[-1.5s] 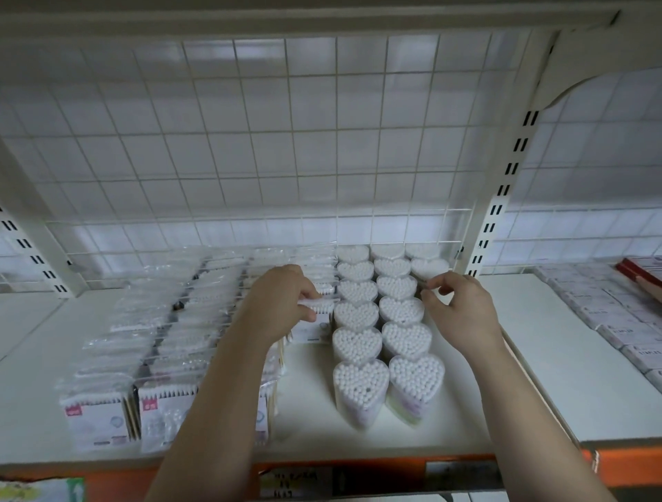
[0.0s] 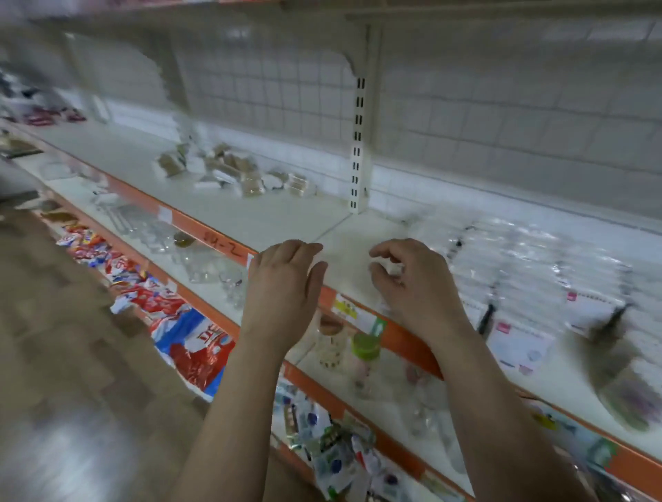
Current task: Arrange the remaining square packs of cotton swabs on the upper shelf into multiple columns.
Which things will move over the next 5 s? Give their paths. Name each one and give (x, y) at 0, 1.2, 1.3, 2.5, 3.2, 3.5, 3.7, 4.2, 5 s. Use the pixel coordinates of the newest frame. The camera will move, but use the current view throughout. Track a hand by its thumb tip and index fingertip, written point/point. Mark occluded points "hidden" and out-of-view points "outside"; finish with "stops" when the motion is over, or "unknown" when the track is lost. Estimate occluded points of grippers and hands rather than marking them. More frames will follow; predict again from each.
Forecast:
heart-shaped cotton swab tub: hidden (126, 144) (126, 144) (155, 157) (149, 150) (149, 148) (153, 150) (159, 148) (176, 186)
heart-shaped cotton swab tub: hidden hidden hidden (155, 153) (155, 153) (167, 161) (169, 161) (161, 147) (198, 168)
left hand: (320, 261)/(318, 252) (107, 168)/(113, 161) (109, 165)/(115, 158) (128, 149)/(140, 150) (152, 146)/(160, 144) (168, 146)/(171, 147) (170, 149)/(174, 149) (162, 143)/(166, 137) (187, 170)/(207, 159)
right hand: (372, 262)/(367, 253) (137, 162)/(138, 159) (139, 159)/(141, 155) (155, 155)/(170, 151) (152, 152)/(168, 143) (153, 149)/(167, 143) (157, 151)/(171, 145) (166, 146)/(179, 143) (195, 190)/(205, 190)

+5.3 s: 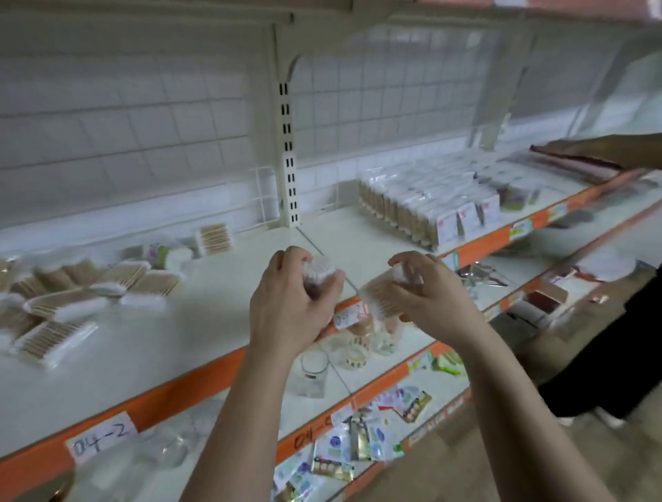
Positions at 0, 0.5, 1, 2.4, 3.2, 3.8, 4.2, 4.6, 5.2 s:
heart-shaped cotton swab tub: (387, 293) (517, 270) (557, 186) (530, 163) (514, 160) hidden hidden hidden hidden
heart-shaped cotton swab tub: (318, 276) (451, 244) (506, 175) (518, 148) (514, 147) (538, 147) (526, 173) (524, 173) (517, 170)
left hand: (338, 273)/(313, 258) (477, 241)/(445, 230) (528, 170)/(502, 164) (533, 141)/(504, 141) (523, 144)/(506, 139) (553, 148)/(533, 139) (541, 173)/(518, 163) (530, 171)/(519, 159) (521, 173)/(513, 159)
right hand: (386, 285)/(385, 263) (510, 262)/(508, 254) (544, 200)/(548, 175) (513, 162)/(507, 161) (498, 159)/(498, 154) (527, 170)/(525, 170) (535, 172)/(534, 172) stops

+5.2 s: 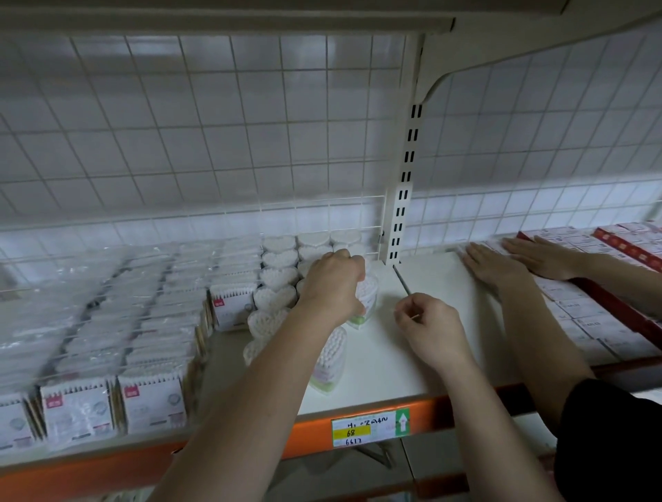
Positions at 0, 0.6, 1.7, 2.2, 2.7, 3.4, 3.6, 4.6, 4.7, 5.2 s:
left hand: (362, 308)/(361, 274) (268, 289)/(266, 289) outside outside outside outside outside outside outside outside
right hand: (399, 312)/(397, 315) (327, 288)/(320, 282) outside outside outside outside outside outside outside outside

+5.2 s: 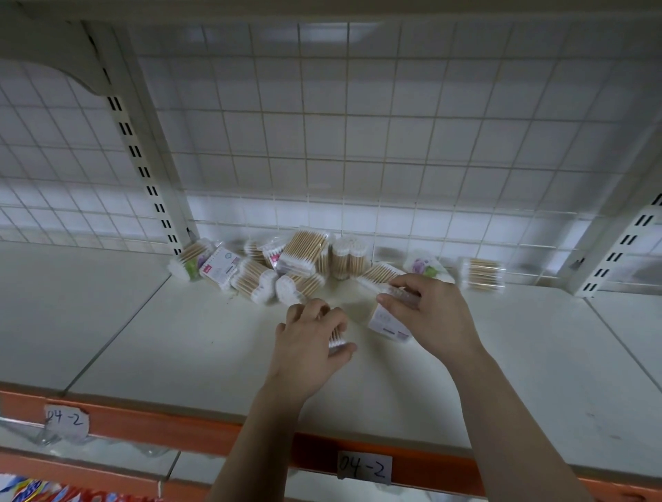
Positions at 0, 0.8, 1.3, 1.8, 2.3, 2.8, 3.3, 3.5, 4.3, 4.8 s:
square cotton swab pack: (393, 316) (445, 344) outside outside outside outside outside outside outside outside
square cotton swab pack: (333, 333) (372, 337) (606, 424) outside outside outside outside outside outside outside
left hand: (357, 347)/(343, 330) (390, 318)/(378, 305) outside/(638, 400) outside outside outside outside outside outside outside
right hand: (381, 295)/(387, 289) (434, 325)/(443, 313) outside outside outside outside outside outside outside outside

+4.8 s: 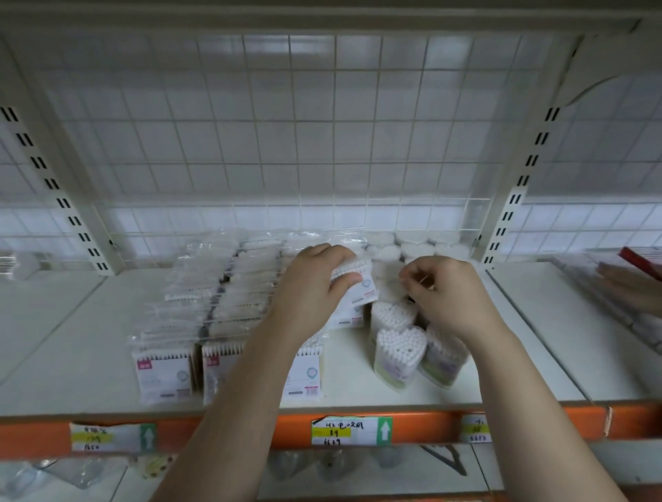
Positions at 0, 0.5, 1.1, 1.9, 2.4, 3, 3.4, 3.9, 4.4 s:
square cotton swab pack: (353, 283) (349, 312) (348, 314) hidden hidden hidden hidden hidden hidden
left hand: (357, 273)/(352, 257) (363, 303)/(356, 282) (359, 305)/(354, 287) (196, 291)/(198, 291) outside outside outside outside outside
right hand: (410, 281)/(400, 281) (407, 284)/(400, 284) (406, 287)/(399, 287) (262, 288)/(252, 290) outside outside outside outside outside

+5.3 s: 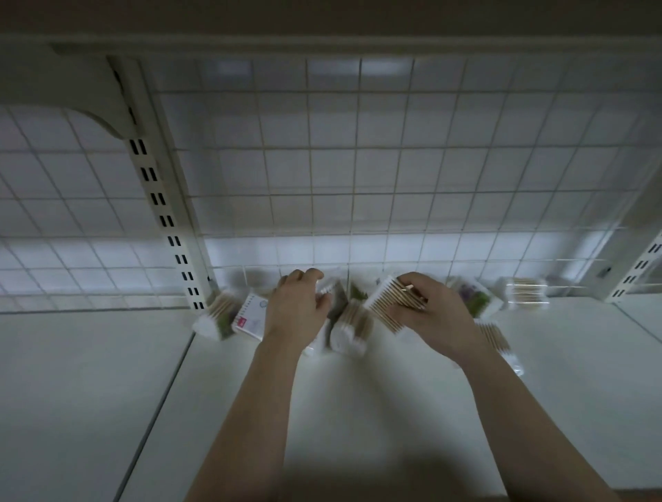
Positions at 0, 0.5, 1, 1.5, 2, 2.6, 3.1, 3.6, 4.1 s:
square cotton swab pack: (394, 303) (413, 313) (448, 340) outside outside outside outside outside outside
square cotton swab pack: (327, 293) (333, 278) (402, 285) outside outside outside outside outside outside
left hand: (328, 291)/(322, 271) (326, 276)/(324, 253) (392, 278)/(395, 257) outside outside outside outside outside outside
right hand: (389, 309)/(391, 290) (411, 315)/(416, 299) (456, 344)/(466, 341) outside outside outside outside outside outside

